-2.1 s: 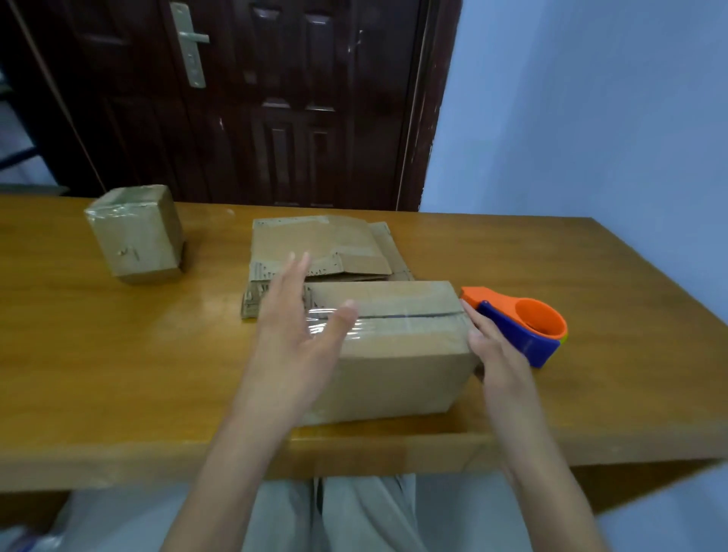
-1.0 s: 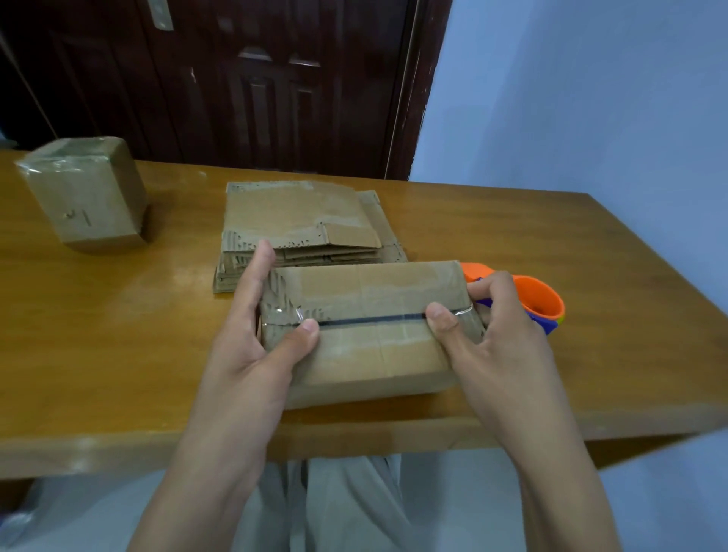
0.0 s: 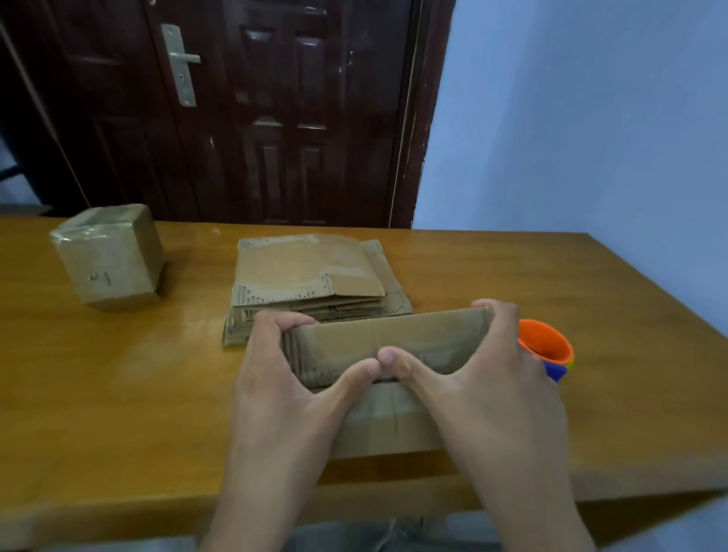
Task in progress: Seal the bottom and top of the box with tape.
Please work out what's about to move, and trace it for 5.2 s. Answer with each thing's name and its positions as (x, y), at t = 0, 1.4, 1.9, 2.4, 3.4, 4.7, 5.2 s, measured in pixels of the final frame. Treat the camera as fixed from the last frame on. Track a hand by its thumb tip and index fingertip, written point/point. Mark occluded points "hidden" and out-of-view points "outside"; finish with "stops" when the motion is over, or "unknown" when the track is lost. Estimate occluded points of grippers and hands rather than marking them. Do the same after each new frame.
large cardboard box: (387, 376) (377, 386) (377, 382) (377, 389) (372, 384) (352, 385) (332, 367)
left hand: (386, 364)/(318, 324) (342, 378)/(288, 294) (322, 366)/(293, 298) (335, 384)/(284, 295) (315, 390)/(271, 309) (274, 322)/(264, 314) (236, 291)/(279, 295)
right hand: (373, 347)/(467, 299) (425, 367)/(476, 301) (424, 371)/(468, 306) (426, 372)/(481, 311) (450, 395)/(472, 326) (442, 318)/(432, 323) (415, 307)/(394, 299)

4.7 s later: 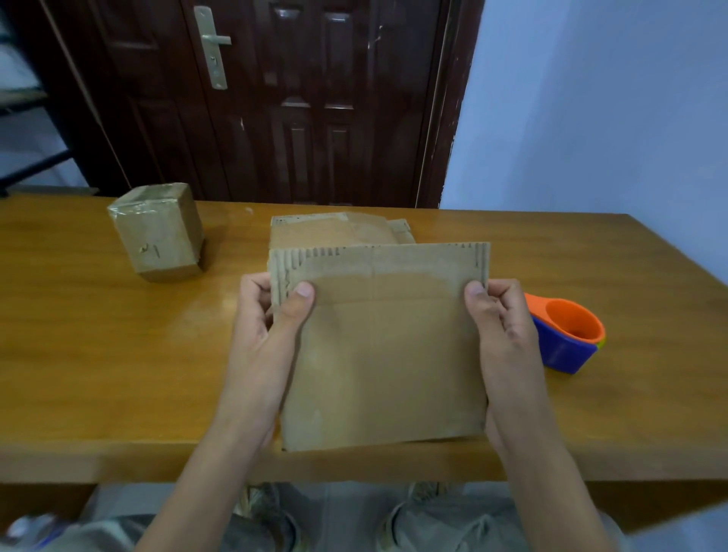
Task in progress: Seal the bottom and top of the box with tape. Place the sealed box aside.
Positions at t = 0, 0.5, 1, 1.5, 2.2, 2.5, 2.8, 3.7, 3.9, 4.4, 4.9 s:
large cardboard box: (382, 347) (366, 333) (168, 311) (43, 286) outside (57, 272) (127, 281) (105, 275) stops
small taped cardboard box: (158, 230) (158, 230) (158, 230) (158, 230) (158, 230) (158, 230) (158, 230) (250, 198) (214, 183) (193, 210) (185, 208)
left hand: (312, 285)/(301, 281) (277, 258)/(315, 264) outside/(45, 268) outside outside outside (24, 275)/(15, 256) outside outside outside outside
right hand: (471, 287)/(460, 294) (444, 278)/(422, 272) (220, 244)/(215, 271) (110, 238)/(125, 299) (31, 177)/(35, 251) (135, 245)/(156, 280) (182, 257)/(202, 272) (228, 186)/(278, 170) (211, 200)/(226, 146) (198, 219)/(200, 197) (185, 219)/(192, 189)

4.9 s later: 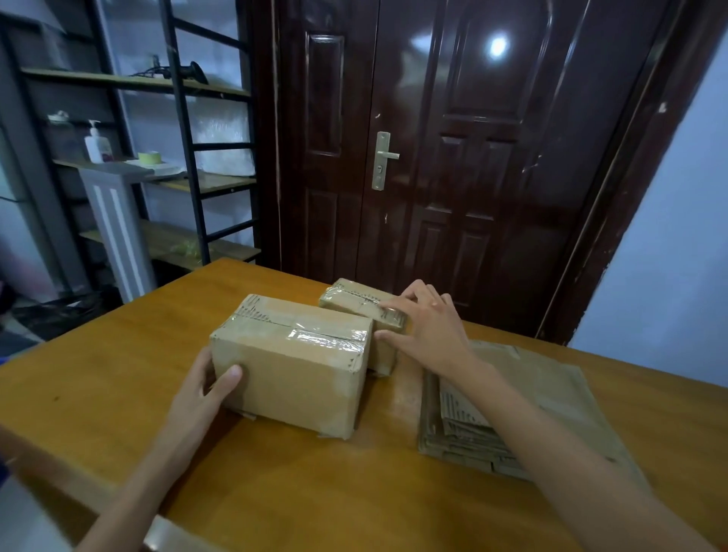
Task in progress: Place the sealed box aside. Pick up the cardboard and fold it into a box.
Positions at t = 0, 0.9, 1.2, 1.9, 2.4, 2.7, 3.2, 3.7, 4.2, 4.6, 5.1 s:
small foldable carton with printed flaps: (518, 393) (514, 399) (528, 406) (698, 385) (726, 464) outside outside outside outside outside outside
left hand: (235, 368)/(232, 332) (254, 382)/(220, 319) (286, 381)/(228, 308) outside/(578, 330) (596, 372)/(649, 315) (549, 385)/(602, 348) outside (644, 431)/(632, 483) (640, 425)/(631, 472) (627, 415)/(614, 450) (554, 421)/(564, 439)
right hand: (375, 332)/(382, 301) (486, 425)/(484, 364) (499, 446)/(493, 376) outside outside outside/(717, 507) outside outside outside outside outside/(625, 483)

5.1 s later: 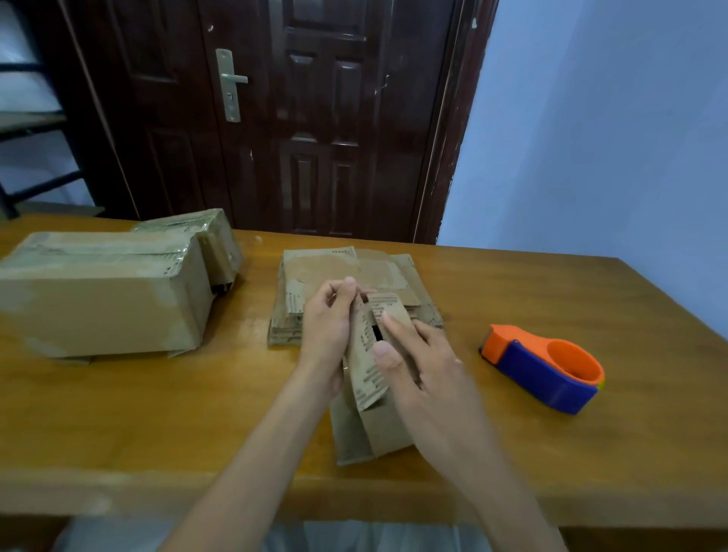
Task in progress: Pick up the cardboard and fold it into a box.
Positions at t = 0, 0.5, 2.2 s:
small foldable carton with printed flaps: (373, 376) (391, 389) (346, 385)
left hand: (352, 282)/(363, 295) (392, 327)/(385, 309) (406, 391)/(438, 343)
right hand: (380, 341)/(382, 304) (394, 367)/(397, 332) (379, 415)/(401, 383)

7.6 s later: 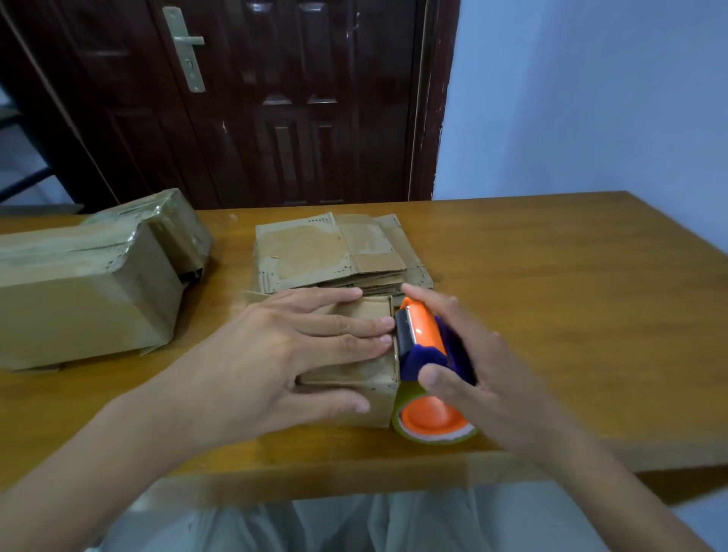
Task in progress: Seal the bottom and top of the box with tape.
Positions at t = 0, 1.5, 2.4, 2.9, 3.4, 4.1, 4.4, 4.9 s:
small foldable carton with printed flaps: (341, 366) (284, 385) (341, 391) (351, 383) (350, 385) (386, 384) (386, 393) (387, 398)
orange and blue tape dispenser: (432, 366) (257, 311) (440, 330) (479, 332) (472, 352) (489, 355) (518, 376) (525, 380)
left hand: (363, 396)/(384, 342) (244, 366)/(225, 296) (299, 405)/(284, 348) (299, 404)/(284, 349) (299, 393)/(286, 343) (456, 410)/(421, 292) (444, 413)/(420, 306) (439, 413)/(411, 318)
right hand: (408, 379)/(397, 290) (233, 342)/(204, 279) (407, 347)/(363, 277) (456, 360)/(409, 287) (440, 372)/(415, 304) (459, 386)/(443, 293) (486, 404)/(465, 308) (488, 411)/(453, 311)

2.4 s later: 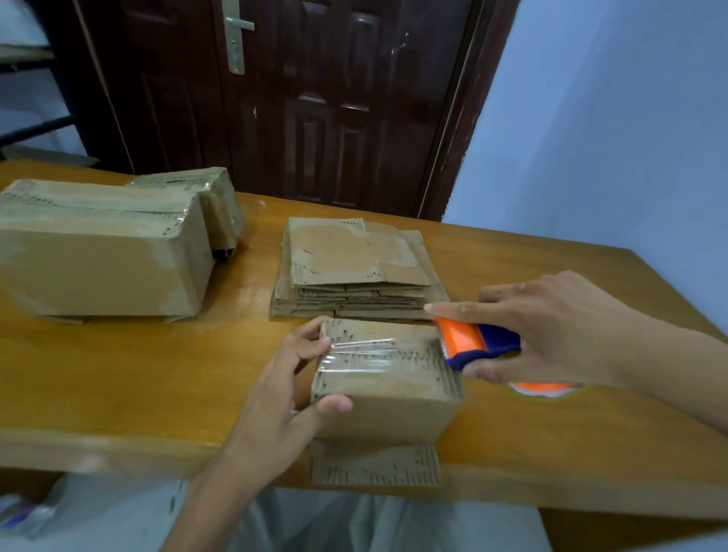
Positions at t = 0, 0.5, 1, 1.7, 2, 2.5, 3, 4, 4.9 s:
small foldable carton with printed flaps: (384, 390) (391, 385) (390, 386) (421, 391) (419, 400) (416, 405) (420, 404) (417, 407) (414, 390)
orange and blue tape dispenser: (495, 351) (526, 358) (503, 375) (524, 380) (549, 404) (556, 408) (552, 407) (556, 364) (560, 368)
left hand: (347, 397)/(334, 341) (344, 396)/(331, 342) (344, 386)/(335, 337) (486, 425)/(459, 312) (474, 426)/(455, 325) (466, 425)/(442, 334) (473, 428)/(452, 329) (484, 419)/(455, 322) (435, 398)/(424, 335)
right hand: (452, 360)/(416, 290) (495, 380)/(455, 306) (466, 388)/(446, 322) (487, 404)/(480, 316) (510, 424)/(499, 334) (514, 430)/(488, 335) (517, 419)/(491, 341) (510, 382)/(517, 319) (450, 396)/(474, 340)

